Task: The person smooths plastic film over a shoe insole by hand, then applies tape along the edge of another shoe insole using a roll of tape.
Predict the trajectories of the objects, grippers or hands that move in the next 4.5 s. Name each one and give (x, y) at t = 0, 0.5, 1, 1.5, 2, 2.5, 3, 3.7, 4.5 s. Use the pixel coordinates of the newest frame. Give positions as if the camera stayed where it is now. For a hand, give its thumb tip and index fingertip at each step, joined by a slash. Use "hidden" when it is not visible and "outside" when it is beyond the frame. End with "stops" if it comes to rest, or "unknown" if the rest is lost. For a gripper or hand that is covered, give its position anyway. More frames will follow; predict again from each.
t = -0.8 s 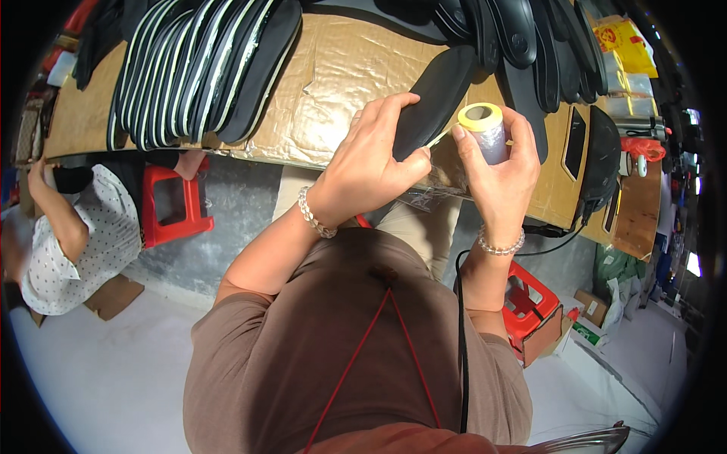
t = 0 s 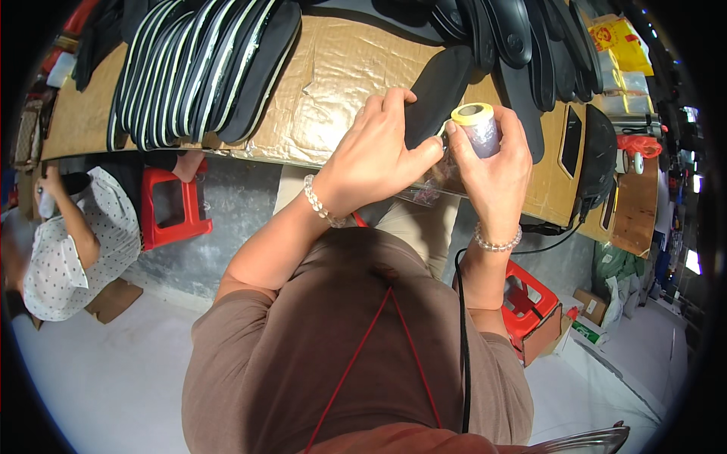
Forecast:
black shoe insole: (418, 118) (413, 130) (415, 133) (416, 134) (422, 131) (422, 132) (422, 132) (417, 123) (411, 144)
roll of tape with yellow end: (477, 128) (468, 142) (478, 139) (473, 142) (471, 141) (477, 144) (474, 142) (474, 129) (483, 143)
left hand: (433, 145)/(406, 99) (420, 153)/(400, 116) (418, 159)/(401, 118) (417, 162)/(402, 109) (433, 147)/(411, 103) (424, 153)/(410, 103) (431, 154)/(410, 103) (438, 132)/(405, 111) (419, 169)/(400, 114)
right hand: (452, 127)/(484, 114) (450, 147)/(470, 120) (455, 140)/(489, 124) (452, 145)/(486, 127) (448, 146)/(477, 124) (451, 146)/(485, 134) (451, 144)/(484, 136) (458, 132)/(477, 118) (455, 148)/(485, 127)

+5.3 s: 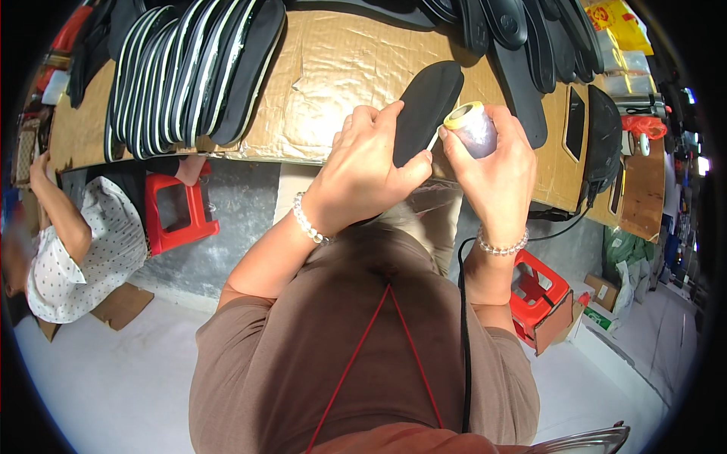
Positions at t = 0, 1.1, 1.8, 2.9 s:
left hand: (414, 157)/(391, 106) (422, 148)/(397, 91) (419, 149)/(398, 83) (422, 148)/(392, 96)

